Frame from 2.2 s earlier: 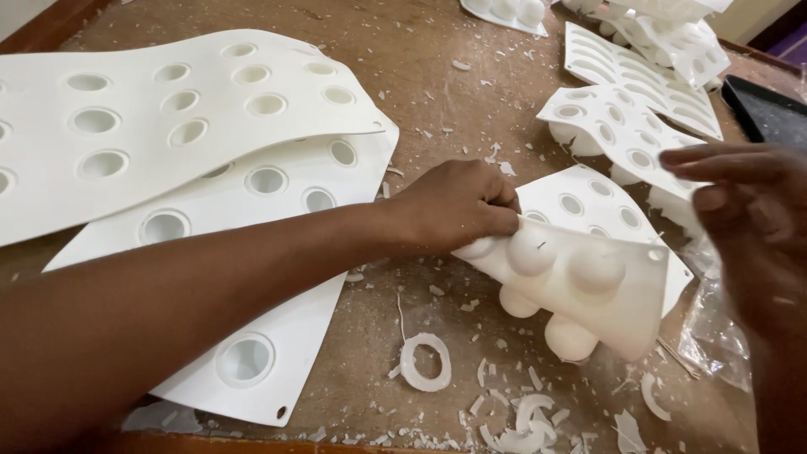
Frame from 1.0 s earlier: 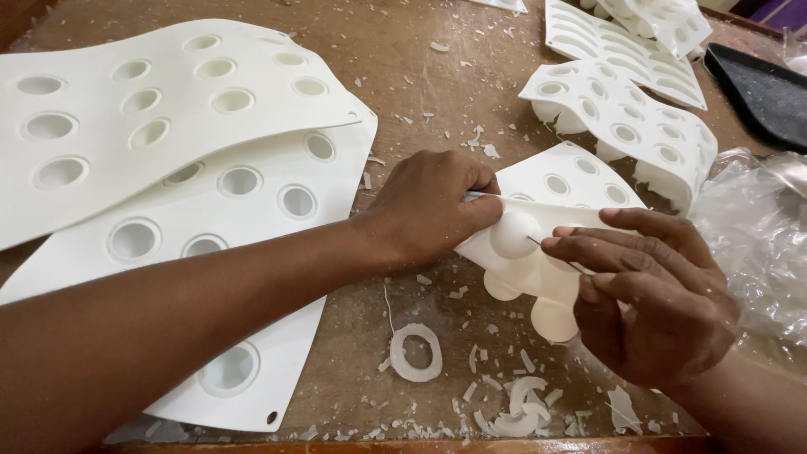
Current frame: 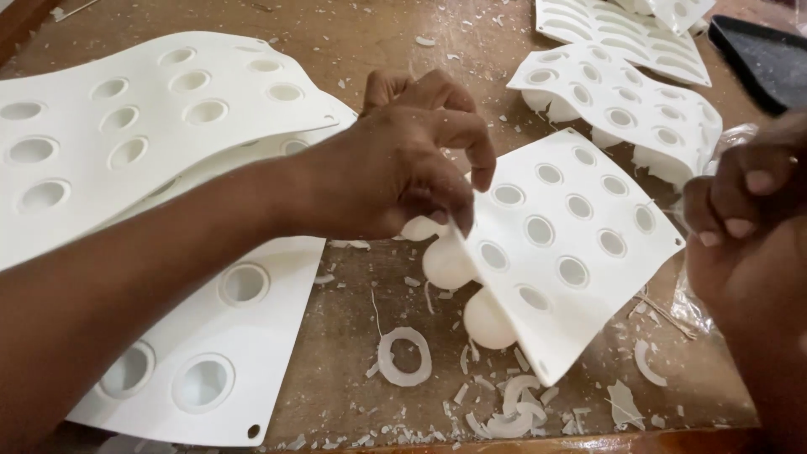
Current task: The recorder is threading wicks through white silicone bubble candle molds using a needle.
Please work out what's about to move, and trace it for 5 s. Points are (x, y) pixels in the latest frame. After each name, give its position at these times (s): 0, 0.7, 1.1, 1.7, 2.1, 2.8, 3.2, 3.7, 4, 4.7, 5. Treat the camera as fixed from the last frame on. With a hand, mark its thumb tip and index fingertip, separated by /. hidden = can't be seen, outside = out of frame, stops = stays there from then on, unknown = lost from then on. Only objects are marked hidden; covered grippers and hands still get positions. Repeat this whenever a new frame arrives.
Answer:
white silicone bubble mold: (555, 240) (538, 215) stops
long metal needle: (571, 246) (547, 242) (554, 249) (530, 213) (517, 199) (521, 222) (524, 234) (492, 264) (497, 283) stops
short white wick: hidden (544, 311) (544, 311) (533, 317) (543, 312) (563, 303) (575, 298) (552, 247) (559, 262) stops
left hand: (463, 222)/(462, 230) (494, 149)/(522, 157) (569, 280)/(576, 280) (553, 233)/(563, 213) (526, 217)/(537, 211) (544, 278)/(546, 261) (543, 268)/(541, 250) (520, 241)/(511, 215) (533, 253)/(525, 218) stops
right hand: outside/(761, 204) (605, 211)/(591, 195) (595, 236)/(572, 226) (550, 332)/(533, 306) (547, 292)/(546, 279) (558, 288)/(525, 280) (550, 263)/(541, 275) (567, 226)/(542, 232) (556, 230)/(538, 234) stops

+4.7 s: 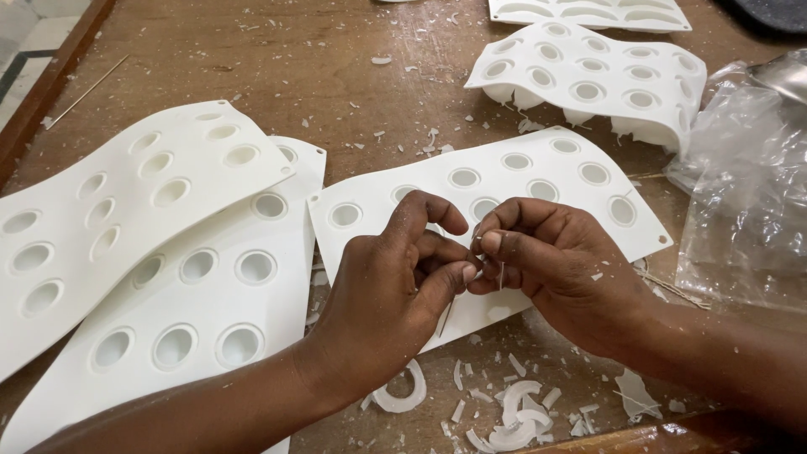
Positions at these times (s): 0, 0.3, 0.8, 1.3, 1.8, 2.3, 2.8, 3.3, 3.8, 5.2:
long metal needle: (453, 300) (452, 301) (451, 303) (451, 304) (451, 305) (469, 263) (470, 260) (461, 287) (452, 312) (475, 295)
short white wick: (501, 267) (500, 269) (501, 269) (502, 270) (502, 271) (502, 272) (501, 273) (497, 275) (489, 276) (484, 257)
left hand: (466, 263)/(456, 229) (464, 263)/(454, 229) (463, 266)/(454, 231) (464, 268)/(455, 231) (463, 268)/(454, 229) (463, 268)/(457, 230) (463, 269)/(455, 230) (472, 258)/(464, 236) (461, 264)/(463, 243) (471, 261)/(452, 266)
right hand: (494, 233)/(481, 241) (493, 237)/(481, 241) (493, 237)/(481, 241) (496, 238)/(485, 242) (496, 242)/(487, 244) (495, 244)/(485, 247) (496, 243)/(481, 244) (492, 250)/(475, 249) (489, 251)/(470, 257) (485, 272)/(487, 233)

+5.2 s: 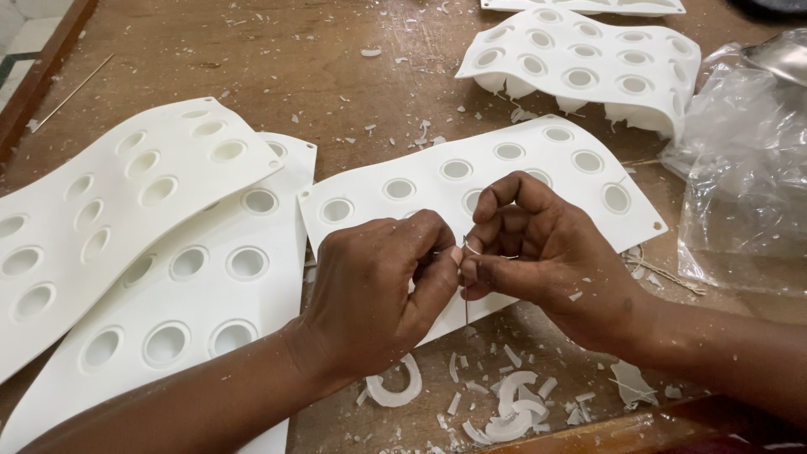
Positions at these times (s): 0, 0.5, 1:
left hand: (459, 253)/(440, 259) (451, 245)/(437, 253) (451, 238)/(443, 245)
right hand: (474, 264)/(476, 224) (476, 259)/(479, 222) (487, 238)/(475, 217)

